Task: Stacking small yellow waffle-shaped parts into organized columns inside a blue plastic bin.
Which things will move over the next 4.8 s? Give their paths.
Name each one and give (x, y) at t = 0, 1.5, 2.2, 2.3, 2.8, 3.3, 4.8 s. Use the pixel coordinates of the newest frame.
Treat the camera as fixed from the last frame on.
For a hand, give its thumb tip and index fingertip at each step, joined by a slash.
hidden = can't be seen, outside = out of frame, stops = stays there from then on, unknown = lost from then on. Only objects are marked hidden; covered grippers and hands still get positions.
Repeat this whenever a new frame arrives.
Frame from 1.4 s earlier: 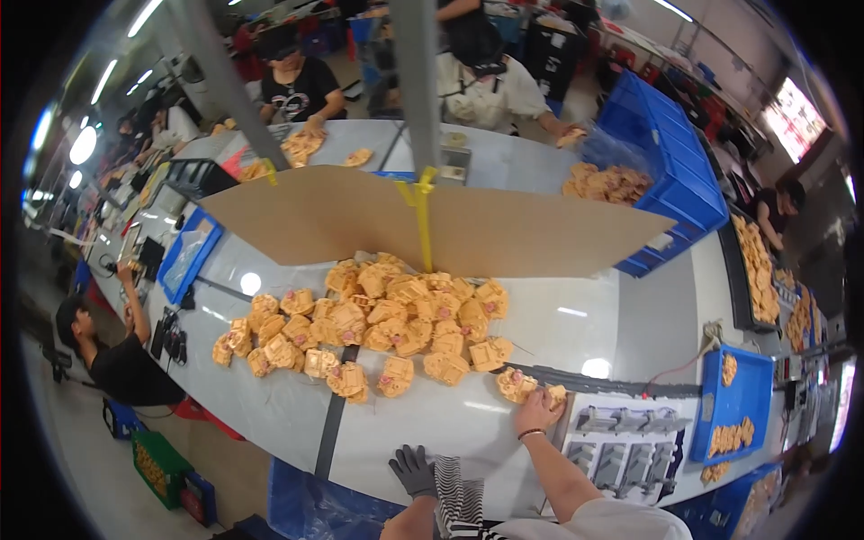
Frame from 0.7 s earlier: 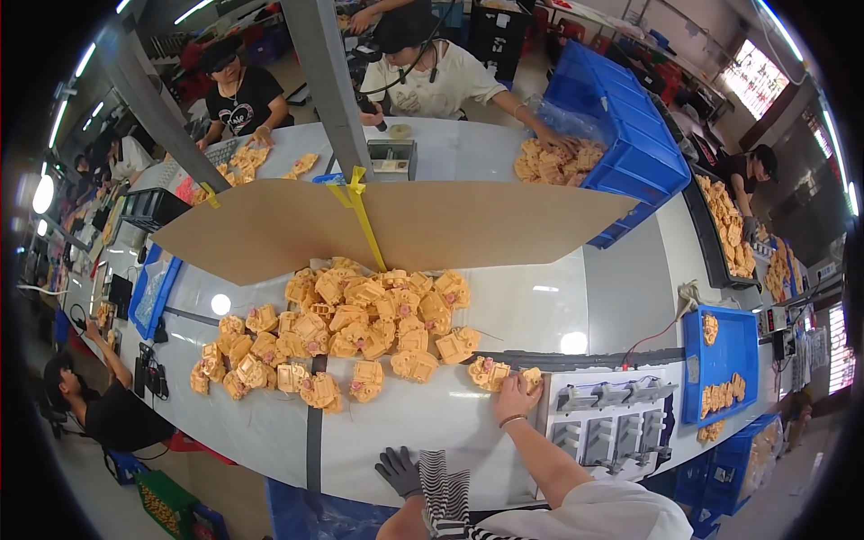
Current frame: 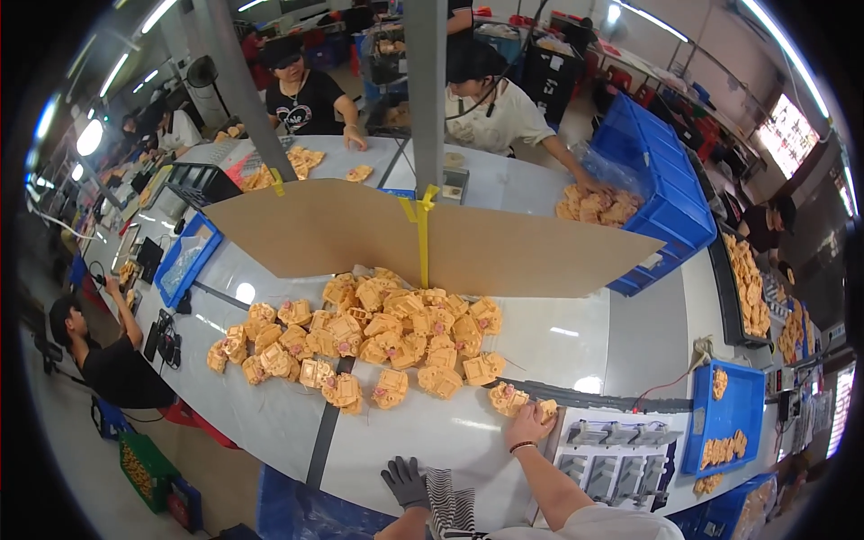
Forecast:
yellow waffle-shaped part: (508, 398) (504, 406) (473, 502) (461, 500) (445, 501) (468, 504) (473, 493)
yellow waffle-shaped part: (545, 410) (545, 406) (499, 481) (491, 491) (478, 512) (480, 509) (485, 505)
left hand: (424, 473)/(412, 460) (426, 462)/(406, 445) (465, 494)/(463, 480) (454, 491)/(449, 478) (447, 493)/(434, 481) (468, 500)/(464, 483) (481, 485)/(472, 471)
right hand: (519, 418)/(522, 410) (515, 409)/(519, 400) (485, 496)/(481, 485) (486, 485)/(490, 469) (486, 503)/(476, 494) (488, 498)/(481, 481) (493, 487)/(482, 478)

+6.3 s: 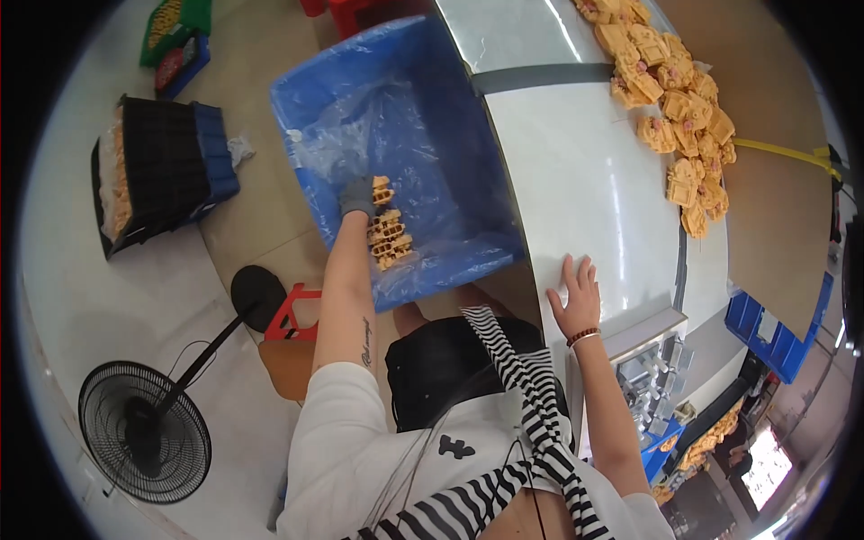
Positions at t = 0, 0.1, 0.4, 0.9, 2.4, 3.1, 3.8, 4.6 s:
yellow waffle-shaped part: (381, 184) (368, 188) (348, 204) (372, 205) stops
yellow waffle-shaped part: (382, 197) (371, 202) (352, 218) (377, 217) stops
pair of yellow waffle-shaped parts: (689, 200) (689, 200) (689, 200) (689, 200) (644, 211) (568, 255) (576, 271) (577, 285)
left hand: (374, 206)/(374, 180) (359, 205)/(359, 180) (345, 204)/(344, 184) (396, 182)/(396, 165) (489, 261)/(496, 248) (561, 250)/(554, 229) (561, 259)/(568, 242) (565, 273)/(575, 258)
right hand: (552, 294)/(570, 258) (548, 292)/(564, 255) (545, 291)/(556, 257) (547, 286)/(558, 253) (642, 210)/(642, 208) (579, 263)/(583, 259) (579, 294)/(580, 277) (574, 302)/(594, 292)

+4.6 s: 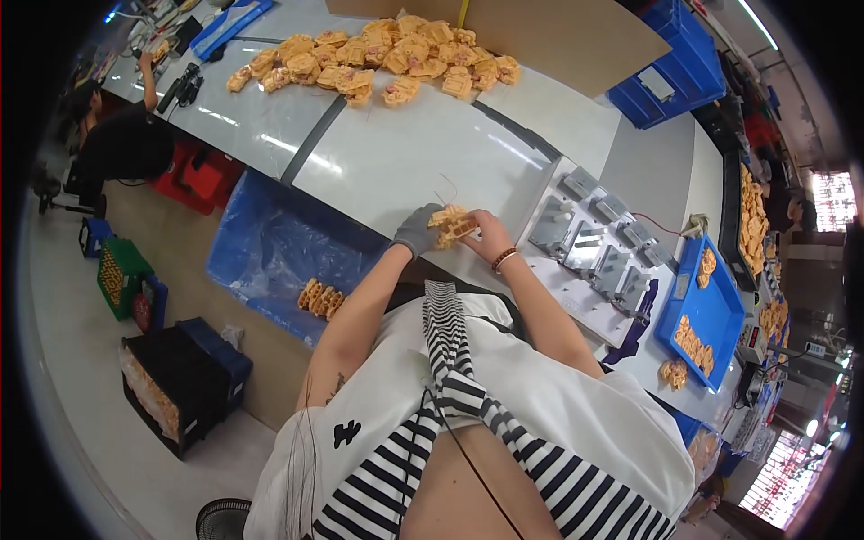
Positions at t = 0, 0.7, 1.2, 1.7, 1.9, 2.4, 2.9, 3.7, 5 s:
pair of yellow waffle-shaped parts: (451, 224) (436, 230) (442, 229) (444, 232) (448, 230) (449, 233) (379, 232) (300, 282) (294, 285)
left hand: (439, 226)/(439, 211) (410, 214)/(412, 216) (429, 219)/(425, 210) (427, 226)/(433, 215) (444, 241)/(441, 217) (454, 239)/(440, 221) (389, 245)/(373, 223) (308, 296)/(297, 279) (401, 193)/(387, 175)
right hand: (462, 236)/(469, 217) (461, 245)/(462, 231) (455, 243)/(456, 227) (461, 241)/(460, 224) (462, 243)/(461, 226) (460, 244)/(459, 225) (455, 239)/(456, 218) (463, 255)/(465, 233) (472, 87)/(494, 73)

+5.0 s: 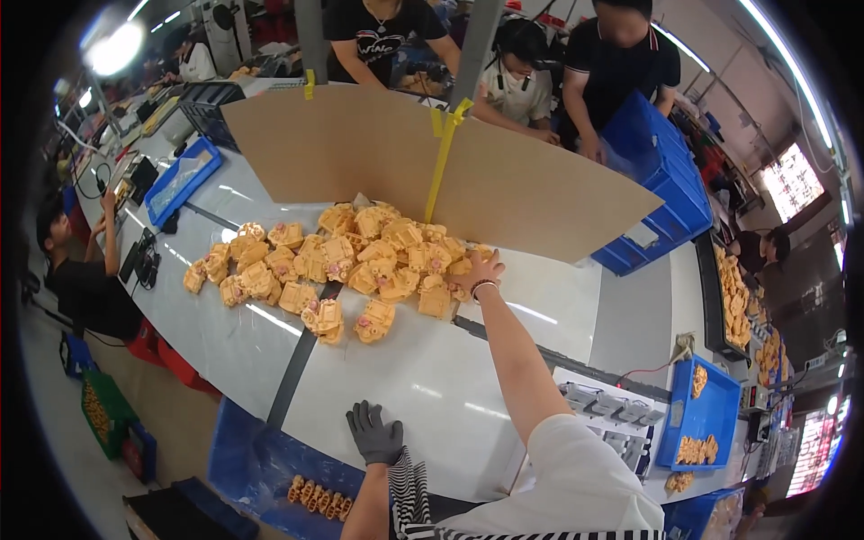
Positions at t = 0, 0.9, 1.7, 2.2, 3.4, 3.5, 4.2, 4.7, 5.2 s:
pair of yellow waffle-shaped parts: (471, 267) (457, 397) (433, 431) (433, 434) (443, 448) (439, 451) (444, 440) stops
left hand: (396, 423)/(378, 408) (407, 432)/(386, 407) (436, 436)/(423, 419) (425, 442)/(409, 429) (415, 448)/(419, 443) (417, 448)/(423, 442) (437, 447)/(422, 428) (436, 451)/(425, 431) (450, 456)/(429, 435)
right hand: (448, 283)/(469, 256) (445, 400)/(467, 378) (445, 440)/(450, 411) (452, 449)/(457, 421) (448, 462)/(466, 433) (446, 463)/(461, 434) (444, 459)/(463, 428) (450, 457)/(460, 428) (454, 457)/(457, 436)

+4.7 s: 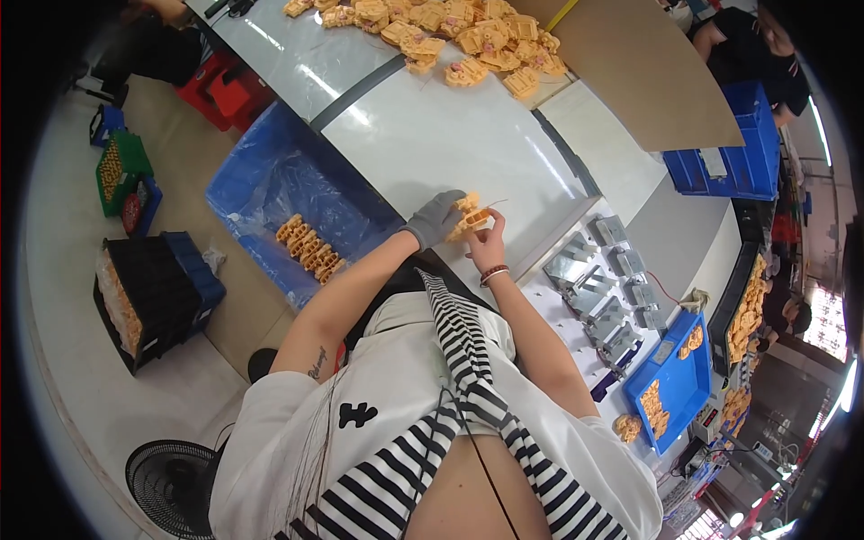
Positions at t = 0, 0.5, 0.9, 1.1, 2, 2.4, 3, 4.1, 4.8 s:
pair of yellow waffle-shaped parts: (471, 215) (471, 220) (366, 197) (304, 207) (299, 228) (302, 230) (288, 211) stops
yellow waffle-shaped part: (522, 82) (522, 82) (522, 82) (522, 82) (522, 82) (522, 82) (522, 82) (545, 101) (475, 200)
left hand: (462, 214)/(461, 191) (470, 230)/(461, 200) (365, 204)/(353, 182) (304, 214)/(292, 196) (289, 227)/(289, 209) (290, 208)/(293, 207) (264, 167)/(272, 162) (431, 172)/(426, 151) (459, 204)/(469, 177)
right hand: (467, 235)/(490, 214) (468, 241)/(483, 220) (456, 217)/(460, 193) (433, 219)/(434, 190) (435, 228)/(431, 195) (434, 230)/(430, 195) (438, 229)/(435, 194) (528, 111)/(541, 119) (481, 219)/(481, 198)

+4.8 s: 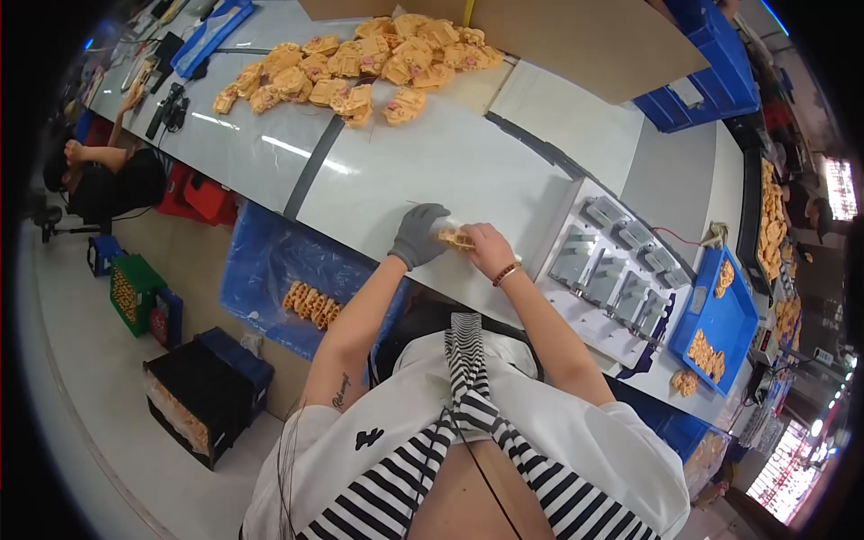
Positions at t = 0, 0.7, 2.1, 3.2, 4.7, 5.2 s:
yellow waffle-shaped part: (455, 239) (473, 241) (459, 258) (474, 256) (475, 266) (304, 297)
yellow waffle-shaped part: (404, 107) (457, 167) (459, 257) (440, 255) (472, 254) (297, 289)
left hand: (446, 240)/(445, 210) (445, 182)/(449, 162) (468, 276)/(449, 259) (432, 260)/(434, 242) (466, 260)/(460, 244) (318, 294)/(297, 287)
right hand: (471, 247)/(464, 228) (493, 254)/(485, 231) (473, 265)/(476, 237) (491, 259)/(486, 238) (484, 264)/(479, 235) (391, 261)/(387, 223)

